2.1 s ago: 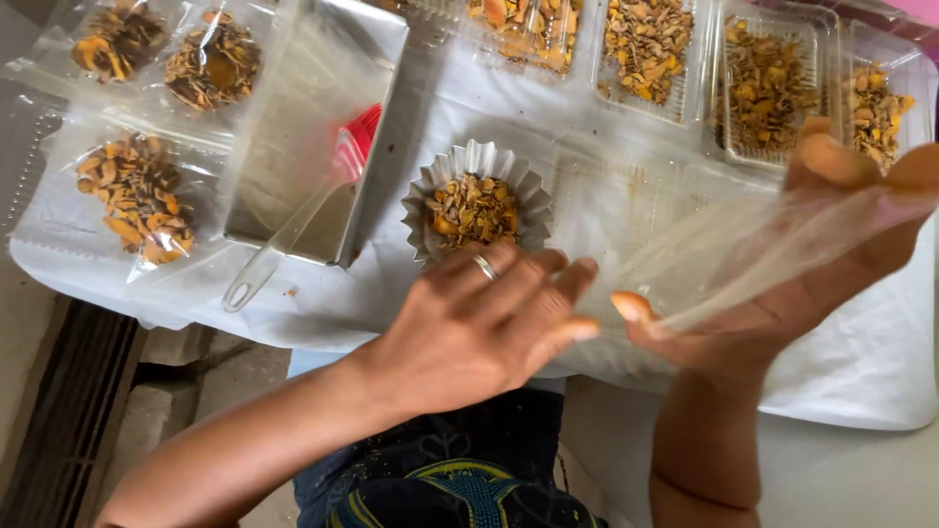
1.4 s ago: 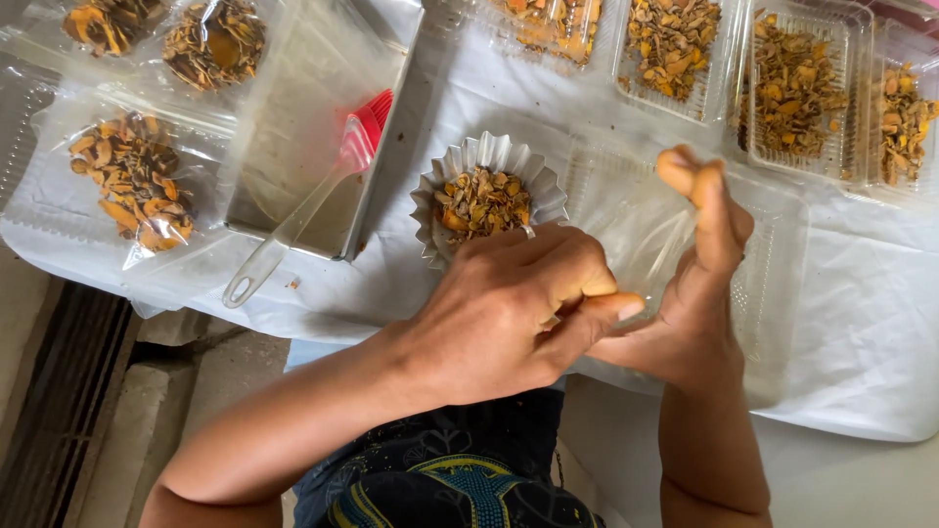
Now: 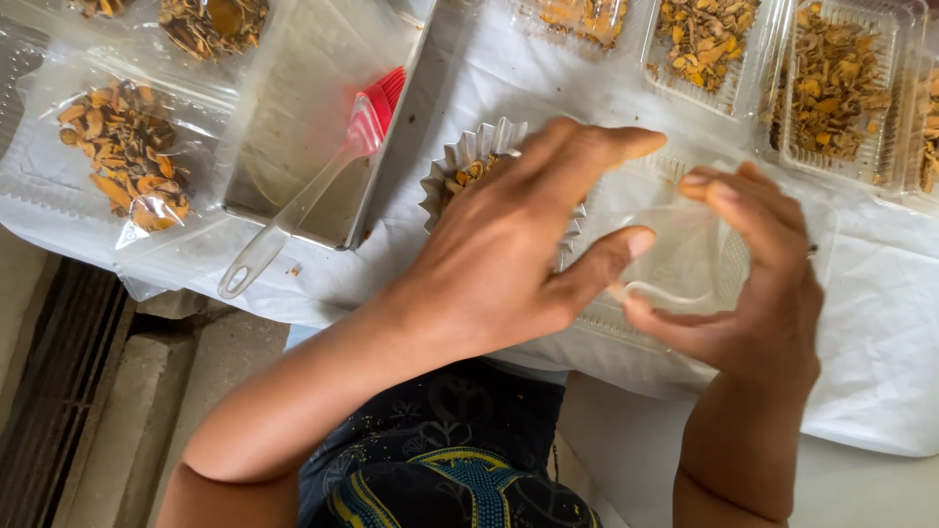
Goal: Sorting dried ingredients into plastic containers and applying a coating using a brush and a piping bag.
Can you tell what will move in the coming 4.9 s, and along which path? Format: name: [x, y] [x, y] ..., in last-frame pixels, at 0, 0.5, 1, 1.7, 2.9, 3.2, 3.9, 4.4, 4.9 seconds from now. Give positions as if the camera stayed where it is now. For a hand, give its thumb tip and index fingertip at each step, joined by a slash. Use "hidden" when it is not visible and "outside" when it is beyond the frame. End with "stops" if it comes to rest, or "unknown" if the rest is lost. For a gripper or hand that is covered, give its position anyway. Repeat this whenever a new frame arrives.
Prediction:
clear plastic bag: [678, 257] [681, 242] [704, 221] [615, 245] [604, 244] [607, 225] [745, 216] [616, 231] [610, 227]
bunch of dried orange-brown slices: [469, 176] [469, 176] [469, 176] [520, 182] [579, 128] [588, 193] [698, 205] [615, 203] [601, 202]
left hand: [633, 236]/[643, 142] [480, 236]/[513, 189] [479, 216]/[506, 172] [480, 224]/[506, 221] [516, 229]/[594, 196] [503, 203]/[536, 170] [538, 273]/[548, 193] [512, 215]/[524, 215] [482, 216]/[511, 207]
right hand: [621, 276]/[722, 201] [646, 287]/[702, 177] [660, 253]/[722, 154] [591, 300]/[603, 174] [570, 292]/[611, 146] [579, 298]/[629, 146] [682, 278]/[830, 113] [595, 287]/[624, 151] [585, 287]/[620, 147]

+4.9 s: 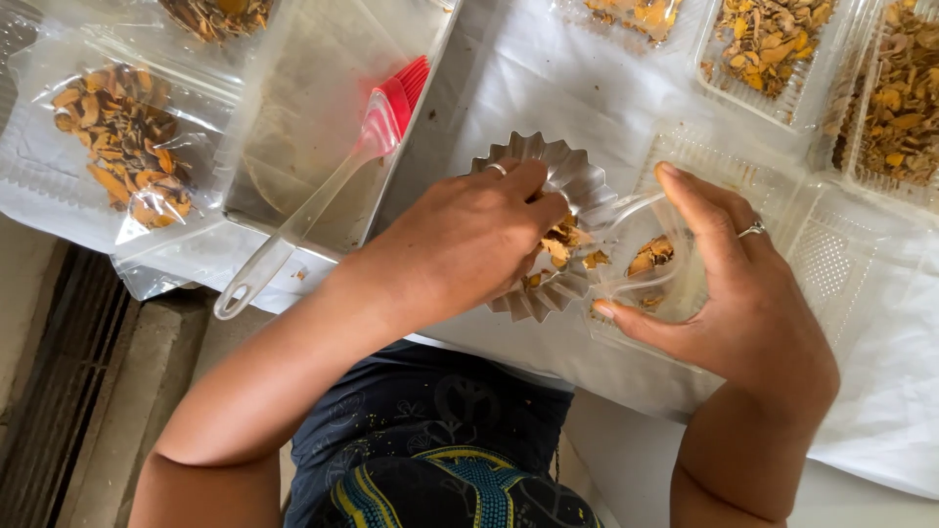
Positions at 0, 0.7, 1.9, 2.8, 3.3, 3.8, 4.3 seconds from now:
clear plastic bag: [646, 257] [639, 268] [649, 282] [735, 265] [683, 280] [665, 268] [661, 271]
bunch of dried orange-brown slices: [650, 261] hidden [618, 282] [715, 265] [683, 282] [669, 274] [668, 271]
left hand: [505, 230]/[537, 224] [548, 246]/[604, 238] [482, 250]/[522, 225] [500, 247]/[540, 220] [514, 243]/[534, 238] [514, 239]/[529, 242] [507, 241]/[542, 237]
right hand: [611, 315]/[668, 171] [585, 310]/[638, 168] [616, 339]/[684, 209] [676, 334]/[799, 180] [639, 352]/[727, 201] [630, 341]/[698, 191] [624, 332]/[682, 191]

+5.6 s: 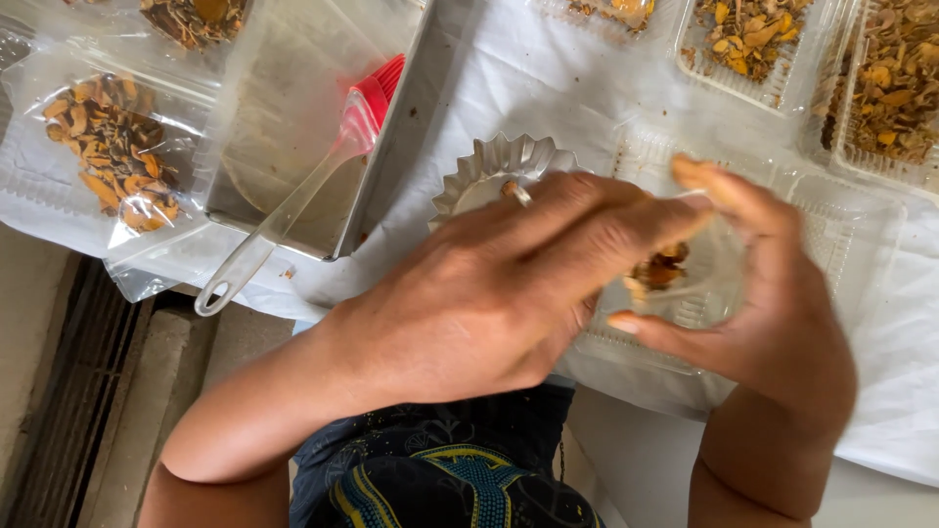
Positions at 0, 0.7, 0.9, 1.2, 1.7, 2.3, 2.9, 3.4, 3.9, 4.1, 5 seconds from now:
clear plastic bag: [675, 271] [774, 247] [762, 242] [743, 238] [699, 245] [698, 260] [693, 242] [692, 243] [679, 244] [673, 243] [781, 257]
bunch of dried orange-brown slices: [659, 268] [738, 247] [729, 243] [714, 241] [683, 246] [691, 244] [679, 244] [677, 243] [668, 245] [665, 246] [754, 258]
left hand: [561, 261]/[687, 210] [524, 238]/[546, 230] [522, 256]/[554, 212] [521, 227]/[534, 238] [511, 240]/[544, 235] [658, 254]/[673, 228] [490, 257]/[530, 225] [494, 238]/[538, 219] [478, 238]/[530, 229] [548, 222]/[545, 211] [540, 236]/[547, 242]
right hand: [631, 339]/[719, 173] [704, 323]/[871, 143] [689, 326]/[849, 152] [663, 326]/[809, 155] [634, 313]/[755, 158] [629, 296]/[724, 166] [626, 316]/[761, 158] [627, 314]/[756, 158] [621, 311]/[738, 156] [615, 314]/[732, 159] [715, 322]/[860, 192]

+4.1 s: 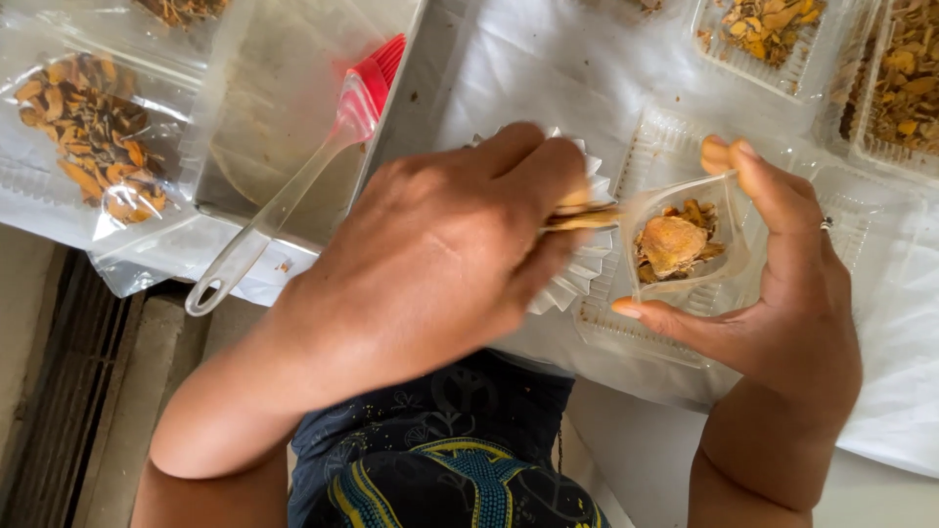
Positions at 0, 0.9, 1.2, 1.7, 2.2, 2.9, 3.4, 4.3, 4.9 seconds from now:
clear plastic bag: [685, 239] [799, 255] [790, 246] [762, 241] [696, 251] [706, 294] [705, 281] [683, 252] [678, 255]
bunch of dried orange-brown slices: [676, 242] [770, 256] [764, 247] [741, 239] [682, 253] [706, 291] [694, 272] [673, 252] [670, 255]
left hand: [557, 218]/[555, 207] [544, 229]/[551, 235] [532, 243]/[541, 257] [517, 261]/[522, 231] [506, 245]/[524, 262] [619, 260]/[647, 282] [622, 233]/[746, 223] [504, 236]/[529, 228] [539, 265]/[547, 278]
right hand: [622, 311]/[751, 152] [726, 321]/[887, 189] [719, 309]/[875, 173] [681, 316]/[825, 161] [628, 324]/[762, 164] [633, 297]/[718, 170] [621, 319]/[713, 177] [617, 322]/[741, 164] [617, 327]/[738, 168]

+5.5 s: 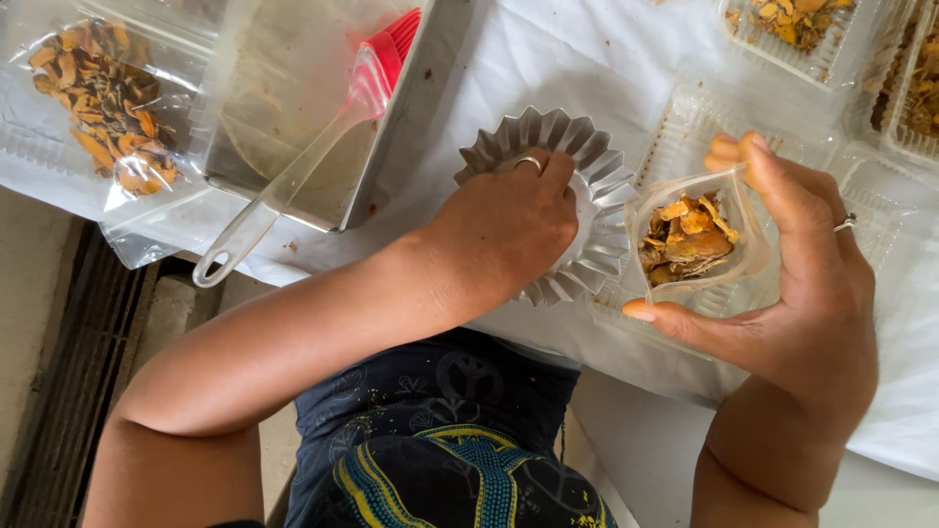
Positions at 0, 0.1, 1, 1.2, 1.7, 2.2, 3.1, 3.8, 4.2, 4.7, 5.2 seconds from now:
clear plastic bag: [695, 238] [698, 238] [697, 238] [693, 238] [686, 237] [722, 281] [710, 238] [705, 235] [710, 237] [737, 285] [715, 235]
left hand: [519, 221]/[544, 209] [517, 220]/[545, 226] [546, 231]/[565, 231] [555, 235]/[566, 245] [553, 222]/[558, 239] [595, 272]/[717, 266] [556, 216]/[573, 215] [552, 229]/[563, 238] [548, 217]/[566, 224] [644, 244]/[709, 243] [533, 212]/[544, 218]
right hand: [628, 310]/[764, 147] [629, 309]/[764, 147] [629, 312]/[763, 149] [627, 312]/[756, 148] [629, 312]/[755, 150] [641, 314]/[747, 155] [642, 318]/[785, 143] [637, 316]/[773, 142] [641, 313]/[782, 142] [653, 297]/[762, 145] [644, 309]/[789, 136]

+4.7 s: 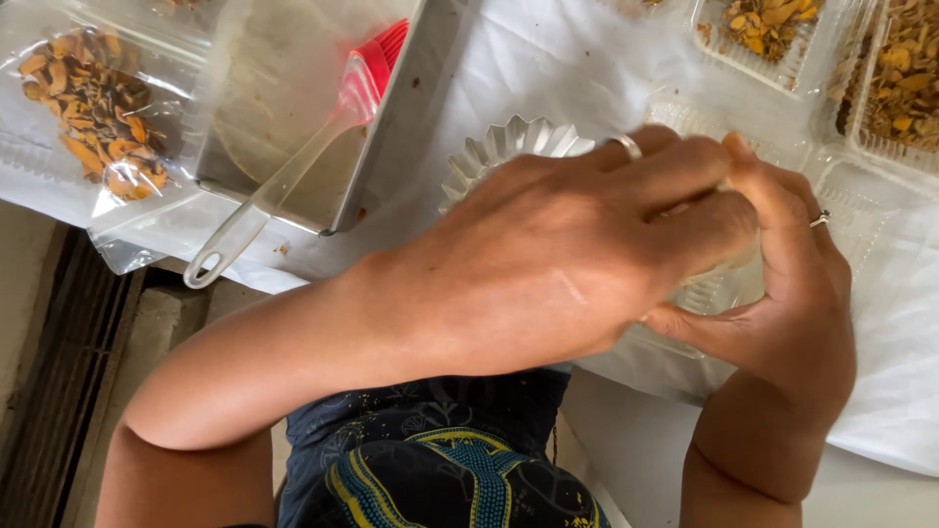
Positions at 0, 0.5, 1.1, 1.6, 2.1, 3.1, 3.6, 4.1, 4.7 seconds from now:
clear plastic bag: [719, 282] [696, 233] [715, 251] [691, 297] [670, 292] outside outside [34, 122] [34, 122]
bunch of dried orange-brown slices: [682, 235] [683, 233] [701, 255] [680, 298] [655, 301] outside outside [28, 130] [28, 130]
left hand: [628, 239]/[689, 234] [522, 214]/[534, 220] [639, 203]/[655, 246] [603, 361]/[650, 300] [598, 382]/[605, 317] outside unknown
right hand: [639, 294]/[737, 146] [630, 305]/[761, 138] [634, 304]/[759, 150] [730, 354]/[775, 288] [719, 317]/[693, 255] [856, 360]/[816, 256] [752, 334]/[774, 249] [808, 363]/[842, 312] [845, 368]/[903, 358]

